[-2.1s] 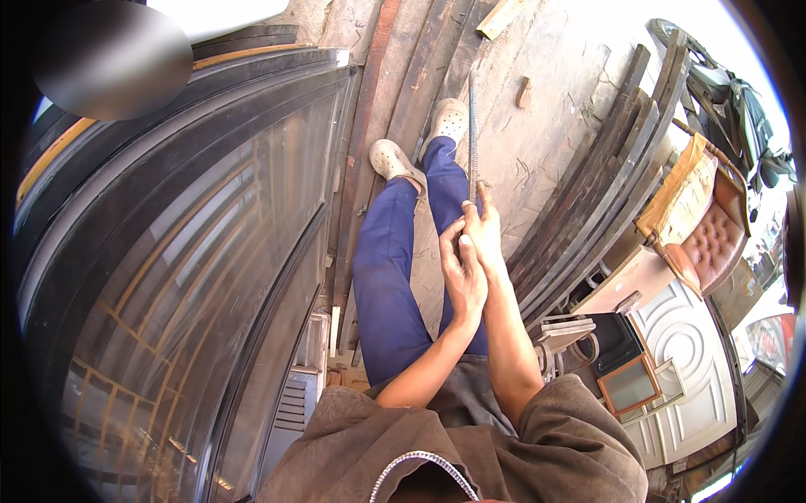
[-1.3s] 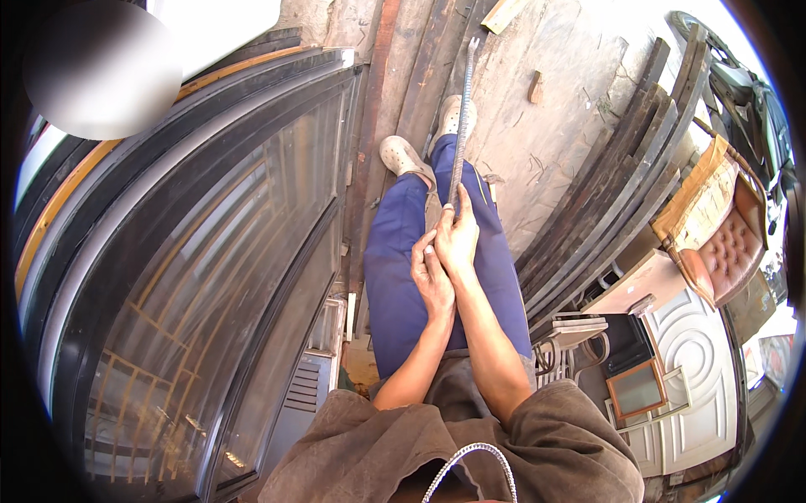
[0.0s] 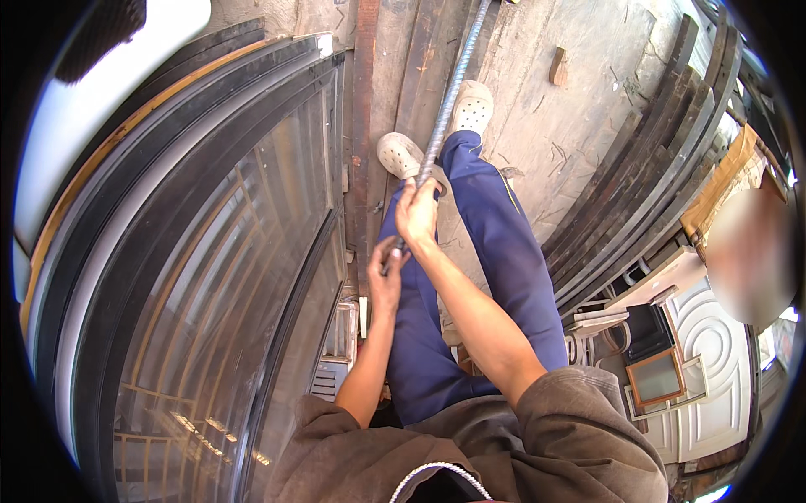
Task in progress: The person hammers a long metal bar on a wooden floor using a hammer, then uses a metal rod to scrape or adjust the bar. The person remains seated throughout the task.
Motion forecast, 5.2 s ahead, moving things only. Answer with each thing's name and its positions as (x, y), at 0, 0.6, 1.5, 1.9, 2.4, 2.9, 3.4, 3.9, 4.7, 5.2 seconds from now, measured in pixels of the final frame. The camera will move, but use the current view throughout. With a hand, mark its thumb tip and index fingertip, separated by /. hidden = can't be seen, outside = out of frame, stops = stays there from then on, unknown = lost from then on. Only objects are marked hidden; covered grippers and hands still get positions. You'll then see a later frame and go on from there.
ribbed steel crowbar: (435, 145) (413, 124) (495, 125) (489, 145) (461, 120) (449, 123) (474, 139) (479, 197) (450, 222) (485, 188)
left hand: (392, 248)/(393, 237) (365, 196)/(375, 205) (468, 271)/(474, 277) (468, 297)/(476, 304) (440, 239)/(429, 256) (429, 208)/(417, 205) (449, 286)/(441, 273) (511, 454)/(513, 322) (417, 343)/(464, 330) (443, 328)/(460, 321)
right hand: (409, 180)/(419, 186) (391, 155)/(407, 151) (485, 136)/(485, 151) (479, 162)/(480, 176) (452, 137)/(454, 153) (439, 133)/(443, 143) (469, 160)/(478, 137) (450, 119)/(459, 127) (482, 133)/(474, 151) (507, 103)/(479, 116)

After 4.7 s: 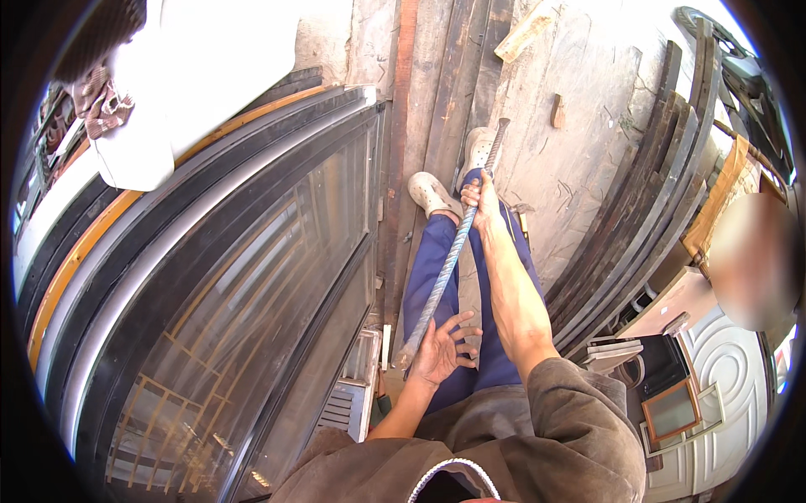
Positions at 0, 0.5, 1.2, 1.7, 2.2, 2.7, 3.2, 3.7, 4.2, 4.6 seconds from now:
ribbed steel crowbar: (461, 236) (487, 209) (479, 196) (481, 170) (556, 153) (494, 165) (479, 163) (479, 151) (497, 164) (535, 145)
left hand: (429, 318)/(467, 314) (452, 318)/(468, 317) (467, 266)/(466, 280) (462, 241)/(466, 257) (552, 159)/(567, 173) (487, 252)/(494, 264) (460, 244)/(461, 260) (457, 229)/(458, 241) (485, 248)/(488, 268) (539, 223)/(547, 244)
right hand: (484, 167)/(478, 181) (502, 143)/(481, 154) (486, 144)/(478, 156) (490, 118)/(480, 128) (530, 106)/(518, 110) (492, 175)/(483, 179) (475, 174)/(472, 185) (472, 170)/(473, 179) (495, 172)/(491, 189) (531, 130)/(528, 145)

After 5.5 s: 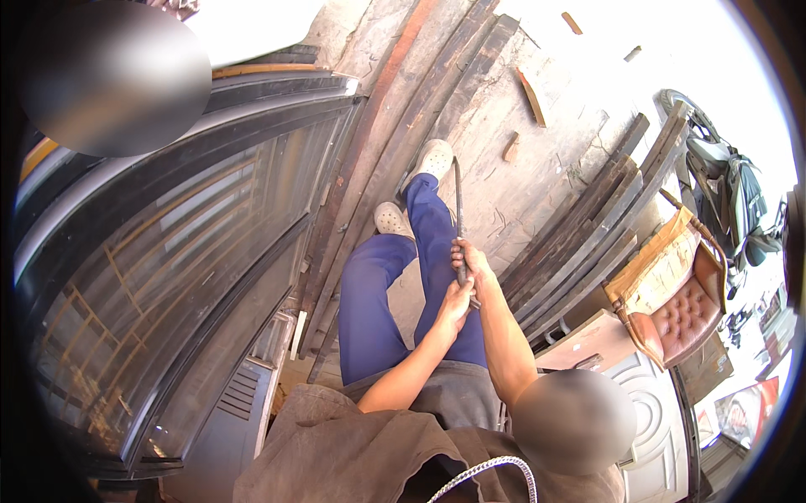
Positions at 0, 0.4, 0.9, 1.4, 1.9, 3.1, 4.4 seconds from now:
ribbed steel crowbar: (460, 226) (470, 215) (469, 227) (508, 227) (530, 185) (534, 201) (449, 292)
long dark wooden beam with paint marks: (451, 116) (451, 116) (451, 116) (451, 116) (402, 201) (416, 161) (416, 161)
left hand: (469, 277)/(470, 286) (416, 263)/(437, 265) (430, 354)/(439, 351) (402, 261)/(414, 253) (376, 225)/(382, 223) (439, 238)/(439, 236) (461, 297)/(476, 300)
right hand: (458, 238)/(458, 242) (475, 223)/(477, 227) (488, 234)/(487, 226) (530, 264)/(537, 251) (573, 259)/(581, 244) (573, 258)/(580, 246) (507, 347)/(518, 343)

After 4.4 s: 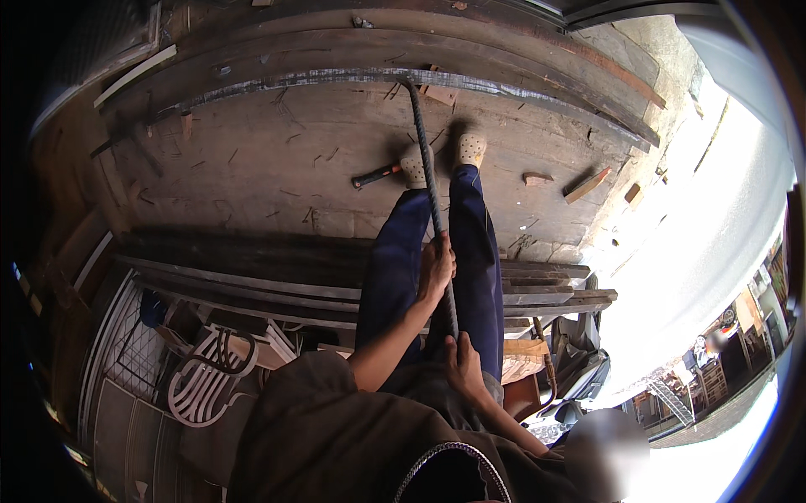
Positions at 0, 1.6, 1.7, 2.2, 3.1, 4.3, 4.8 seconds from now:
ribbed steel crowbar: (435, 207) (555, 129) (583, 135) (607, 118) (504, 115) (442, 121) (440, 113)
small brown wooden block: (536, 179) (536, 179) (536, 179) (536, 179) (530, 134) (435, 79) (420, 81)
left hand: (446, 229)/(451, 250) (600, 178)/(610, 142) (602, 171)/(594, 154) (634, 112)/(606, 111) (569, 200)/(537, 204) (485, 199)/(469, 206) (510, 200)/(483, 200)
right hand: (453, 338)/(457, 341) (616, 178)/(623, 176) (631, 169)/(638, 168) (542, 198)/(535, 210) (530, 151)/(539, 142) (441, 78)/(439, 72) (440, 80)/(435, 73)

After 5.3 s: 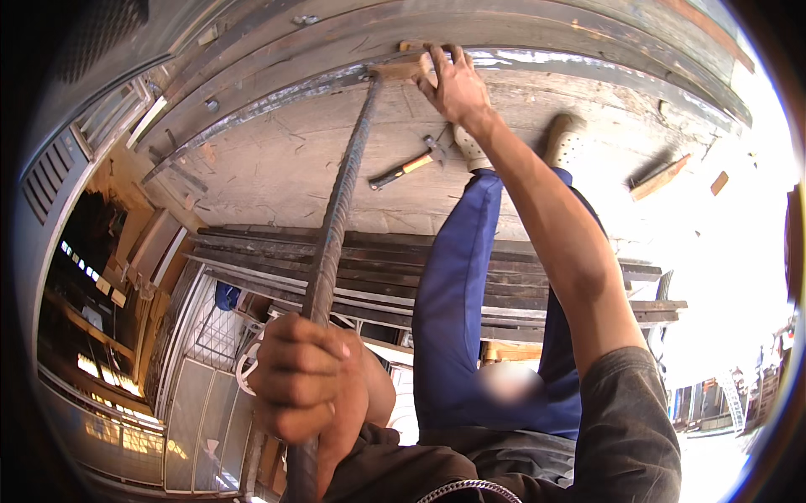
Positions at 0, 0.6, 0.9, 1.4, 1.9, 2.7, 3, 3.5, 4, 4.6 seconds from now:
ribbed steel crowbar: (338, 214) (577, 307) (632, 202) (575, 146) (565, 123) (573, 108) (564, 116) (567, 115) (579, 82) (580, 100)
left hand: (326, 501)/(329, 406) (609, 358)/(555, 294) (686, 278)/(642, 216) (692, 263)/(661, 204) (680, 198)/(668, 182) (699, 189)/(676, 163) (691, 200)/(677, 188) (692, 188)/(682, 178) (704, 138)/(693, 129) (707, 163)/(688, 154)
right hand: (426, 78)/(433, 47) (693, 311)/(692, 286) unknown

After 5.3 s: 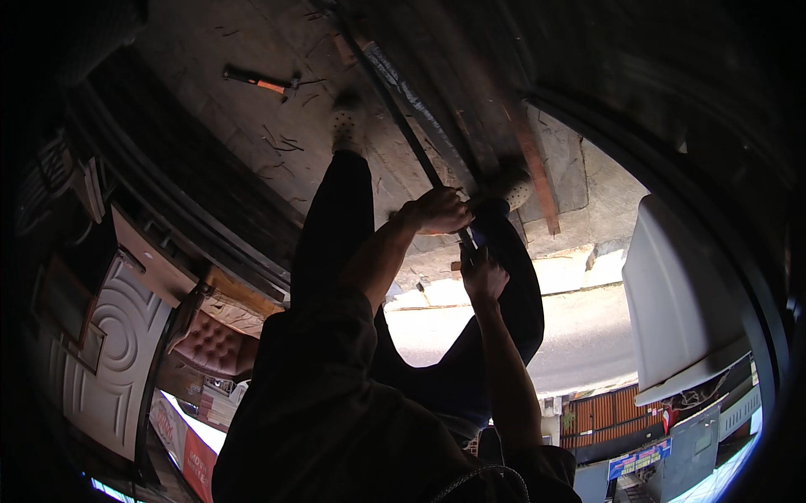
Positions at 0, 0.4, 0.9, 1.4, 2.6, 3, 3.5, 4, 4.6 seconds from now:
ribbed steel crowbar: (413, 145) (417, 143) (415, 133) (420, 133) (408, 131) (417, 148) (411, 163) (406, 159) (405, 152)
small brown wooden block: (358, 41) (358, 41) hidden hidden hidden hidden (342, 49) (320, 40) (316, 39)
left hand: (460, 221)/(456, 214) (467, 218)/(473, 205) (466, 211)/(475, 200) (473, 205)/(467, 200) (459, 211)/(473, 197) (371, 137)/(352, 128) (367, 47)/(355, 42) (333, 34)/(332, 25) (324, 36)/(326, 31)
right hand: (464, 248)/(480, 258) (467, 245)/(483, 254) (471, 230)/(484, 235) (477, 230)/(488, 227) (464, 232)/(474, 236) (469, 261)/(479, 254) (452, 309)/(461, 315) (425, 344)/(451, 357) (448, 275)/(456, 284)

